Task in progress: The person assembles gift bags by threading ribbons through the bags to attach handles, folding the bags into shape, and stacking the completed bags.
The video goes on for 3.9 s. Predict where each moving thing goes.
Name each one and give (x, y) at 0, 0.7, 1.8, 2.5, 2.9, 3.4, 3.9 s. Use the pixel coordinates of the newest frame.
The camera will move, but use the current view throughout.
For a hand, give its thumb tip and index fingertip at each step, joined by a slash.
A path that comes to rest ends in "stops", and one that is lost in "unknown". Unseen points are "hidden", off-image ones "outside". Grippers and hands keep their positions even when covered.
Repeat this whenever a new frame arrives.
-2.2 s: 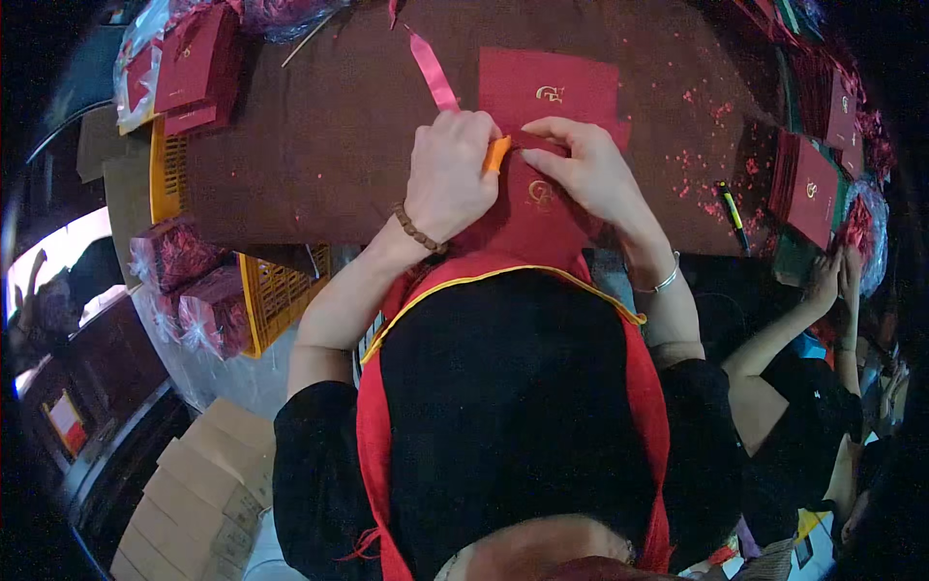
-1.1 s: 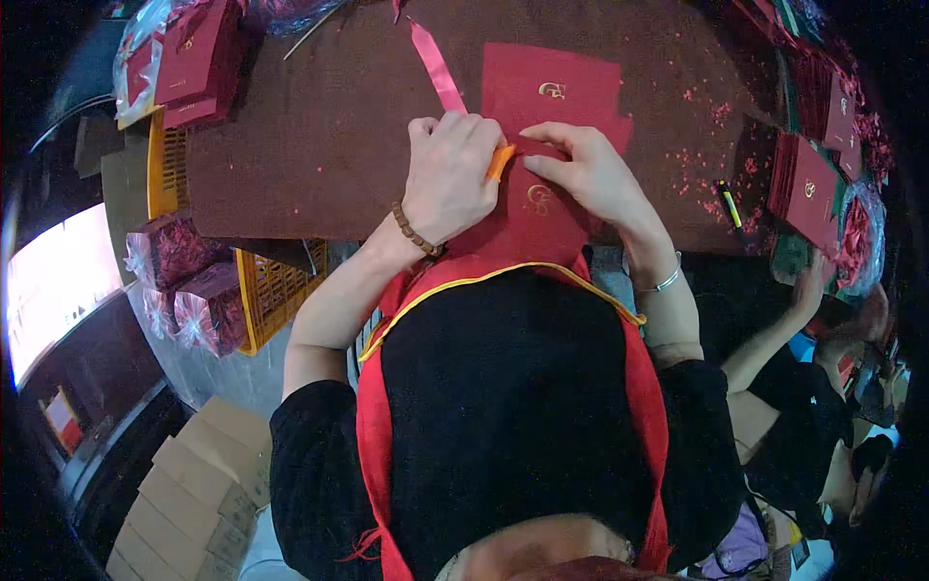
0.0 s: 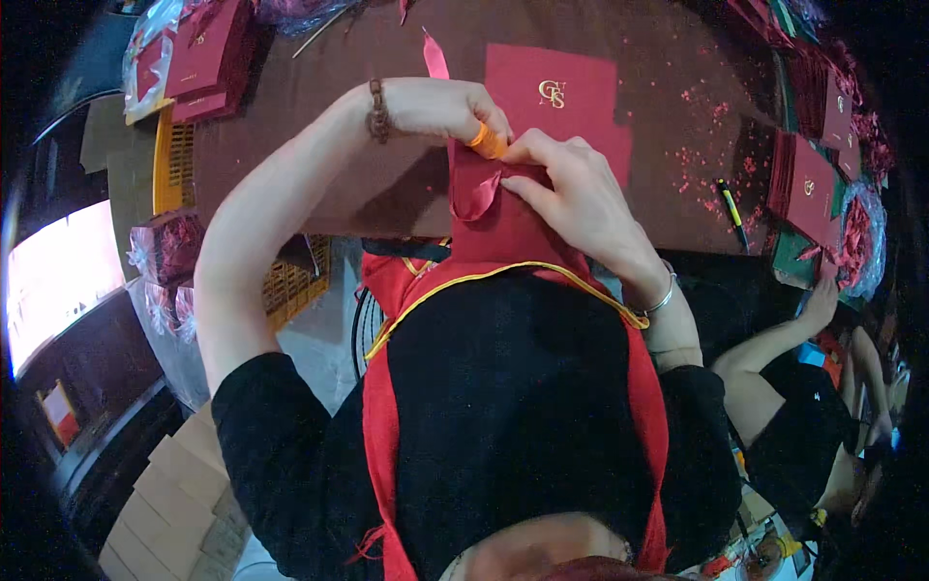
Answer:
red paper gift bag with gold logo: (514, 212) (516, 200) (522, 204) (533, 214) (533, 216) (539, 224) (544, 225)
pink satin ribbon: (464, 203) (442, 141) (511, 135) (496, 119) (497, 117) (438, 167) (438, 161)
left hand: (490, 150)/(490, 156) (434, 41)/(401, 42) (513, 144)/(525, 134) (523, 168)/(531, 158) (525, 169)/(533, 161) (538, 173)/(540, 163) (539, 174)/(545, 163)
right hand: (515, 182)/(516, 153) (520, 166)/(517, 138) (566, 181)/(571, 159) (559, 172)/(562, 155) (563, 172)/(556, 153) (568, 176)/(560, 159) (570, 177)/(559, 157)

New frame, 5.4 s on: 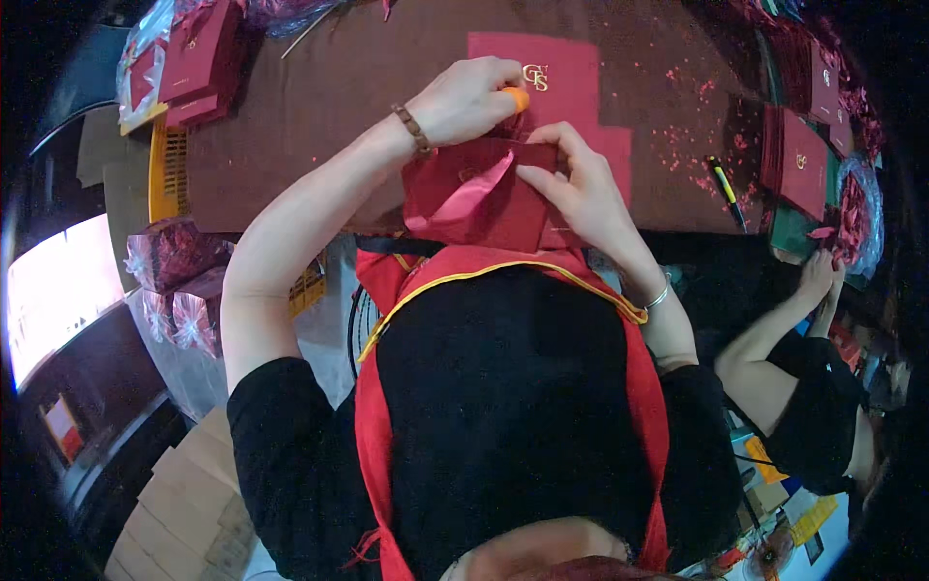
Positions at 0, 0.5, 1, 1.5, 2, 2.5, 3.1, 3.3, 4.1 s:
red paper gift bag with gold logo: (482, 198) (466, 170) (361, 107) (493, 112) (519, 97) (508, 128) (507, 126) (509, 136) (516, 145)
pink satin ribbon: (464, 200) (505, 118) (423, 24) outside (507, 29) (484, 63) (478, 64) (501, 65) (488, 60)
pink satin ribbon: hidden hidden hidden hidden hidden outside outside outside (413, 41)
left hand: (519, 95)/(514, 93) outside (425, 52)/(480, 75) (449, 33)/(428, 14) (482, 58)/(442, 11) outside outside (488, 68)/(495, 61) (474, 101)/(478, 87)
right hand: (525, 171)/(533, 140) (545, 166)/(559, 130) (566, 131)/(592, 67) (577, 105)/(585, 78) (524, 71)/(526, 38) (505, 108)/(507, 81) (505, 104)/(505, 82) (503, 103)/(499, 81) (515, 102)/(508, 90)

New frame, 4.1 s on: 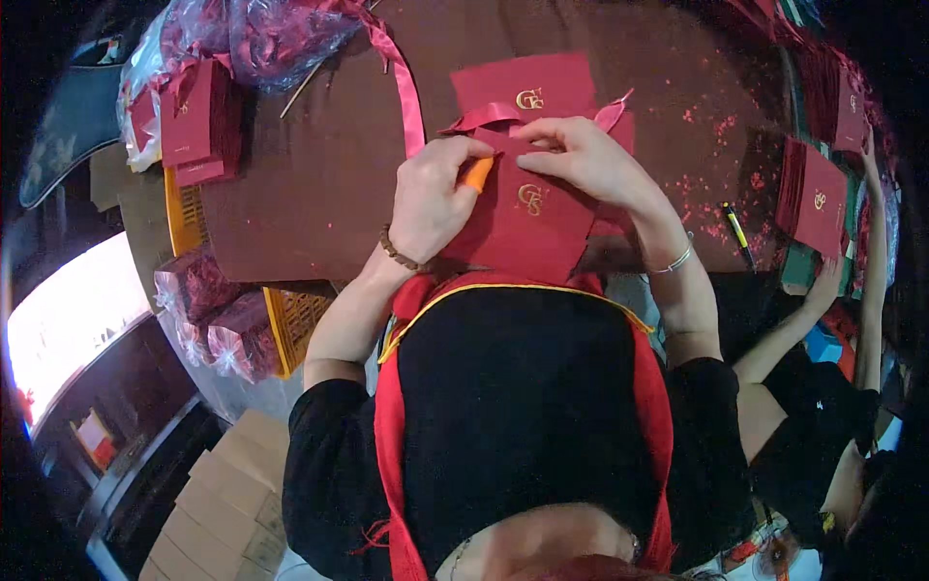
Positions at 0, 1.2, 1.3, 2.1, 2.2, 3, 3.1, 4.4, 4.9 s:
red paper gift bag with gold logo: (523, 206) (519, 211) (520, 212) (518, 220) (518, 221) (525, 244) (526, 241) (520, 242) (511, 231)
pink satin ribbon: (491, 113) (486, 116) (487, 116) (493, 124) (494, 125) (482, 139) (482, 137) (610, 176) (537, 156)
pink satin ribbon: (409, 102) (404, 99) (407, 99) (408, 107) (409, 108) (403, 102) (400, 97) (458, 211) (402, 128)
left hand: (478, 164)/(482, 148) (480, 160)/(484, 147) (483, 157)/(488, 145) (484, 165)/(482, 129) (485, 166)/(484, 129) (503, 196)/(527, 164) (501, 193)/(526, 155) (484, 136)/(487, 133) (479, 185)/(480, 171)
right hand: (520, 160)/(514, 140) (515, 165)/(505, 140) (510, 167)/(503, 136) (508, 174)/(502, 144) (508, 175)/(501, 144) (520, 189)/(507, 170) (523, 185)/(514, 165) (508, 212)/(503, 194) (535, 207)/(539, 183)

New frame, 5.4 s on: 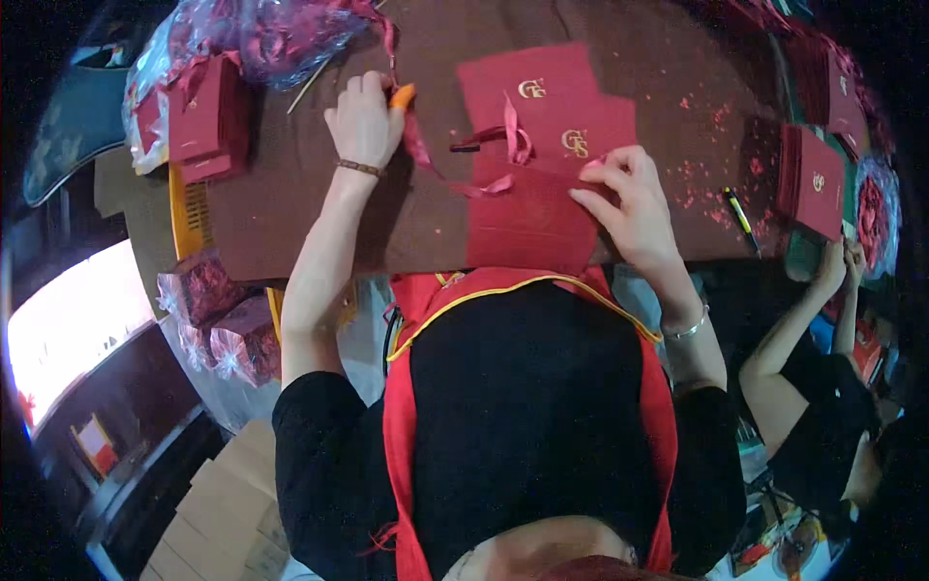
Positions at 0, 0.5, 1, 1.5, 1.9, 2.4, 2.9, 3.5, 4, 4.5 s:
red paper gift bag with gold logo: (534, 215) (527, 203) (531, 218) (537, 226) (539, 227) (540, 238) (539, 239) (505, 239) stops
pink satin ribbon: (479, 138) (469, 133) (458, 128) (457, 130) (456, 131) (457, 134) (455, 132) (551, 156) (555, 160) (559, 166)
pink satin ribbon: (450, 183) (504, 121) (488, 129) (430, 183) (432, 187) (435, 188) (436, 175) (466, 227) (469, 209) (493, 210)
left hand: (403, 90)/(387, 84) (489, 134)/(500, 110) (507, 182)/(520, 162) (525, 178)/(530, 165) (522, 184)/(530, 172) (522, 202)/(530, 189) (525, 203)/(529, 186) (510, 175)/(513, 170) (527, 181)/(517, 185) (532, 145)/(532, 154)
right hand: (583, 196)/(591, 180) (569, 167)/(570, 151) (551, 184)/(544, 156) (550, 186)/(543, 160) (559, 189)/(559, 170) (555, 200)/(555, 183) (555, 196)/(550, 175) (547, 203)/(539, 182) (547, 204)/(548, 180) (547, 208)/(548, 183)

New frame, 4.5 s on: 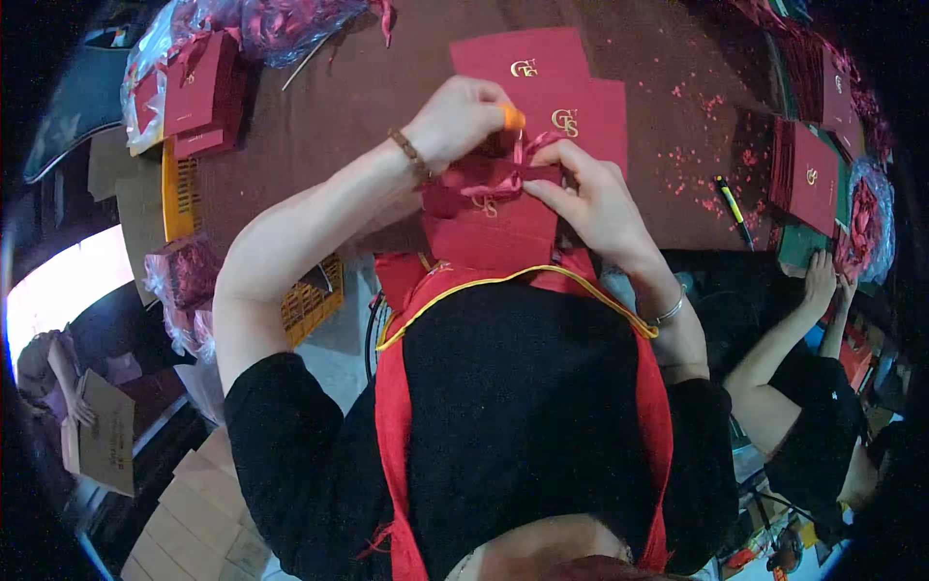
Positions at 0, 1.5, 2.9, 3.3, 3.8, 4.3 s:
red paper gift bag with gold logo: (491, 215) (476, 216) (447, 173) (144, 71) (201, 80) (192, 82)
red paper gift bag with gold logo: (572, 128) (572, 128) (572, 128) (572, 128) (572, 128) (553, 150)
pink satin ribbon: (546, 141) (458, 138) (495, 86) hidden hidden hidden
pink satin ribbon: (479, 186) (479, 168) (494, 118) (292, 43) (195, 34) (187, 40)
left hand: (520, 122)/(520, 131) (492, 70)/(488, 84) (402, 177)/(411, 113) (157, 104)/(144, 61) (222, 55)/(207, 45) (384, 46)/(403, 28)
right hand: (533, 183)/(535, 159) (511, 209)/(521, 148) (535, 143)/(555, 103) (571, 126)/(571, 112) (584, 128)/(582, 117) (553, 125)/(560, 78)

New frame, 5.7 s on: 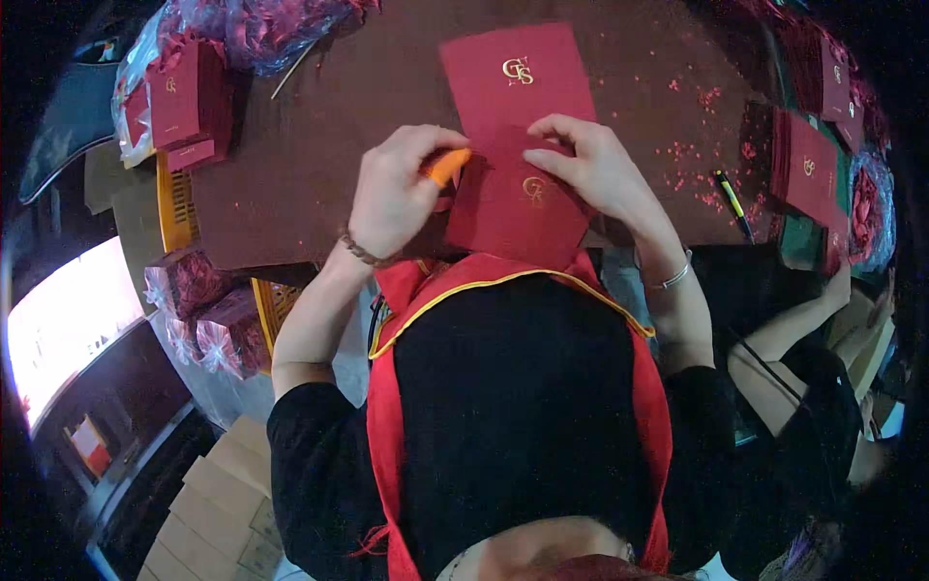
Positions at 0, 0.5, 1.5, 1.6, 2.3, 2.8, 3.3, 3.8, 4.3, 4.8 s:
red paper gift bag with gold logo: (523, 200) (530, 206) (514, 218) (510, 218) (508, 226) (513, 221) (521, 202) (525, 201) (517, 215) (526, 227)
pink satin ribbon: (444, 198) (397, 168) (479, 191) (452, 217) (467, 193) (464, 193) (454, 209) (443, 216) (498, 128) (422, 204)
left hand: (449, 160)/(457, 144) (489, 161)/(498, 149) (491, 149)/(497, 135) (487, 145)/(489, 139) (484, 90)/(485, 85) (461, 156)/(468, 149) (425, 237)/(440, 169) (416, 150)/(398, 143) (503, 178)/(509, 161) (509, 193)/(521, 181)
right hand: (532, 155)/(534, 131) (529, 165)/(525, 138) (525, 173)/(523, 146) (519, 178)/(521, 151) (509, 194)/(507, 169) (572, 208)/(576, 176) (576, 176)/(576, 155) (577, 174)/(578, 153) (555, 186)/(559, 164) (549, 186)/(550, 161)

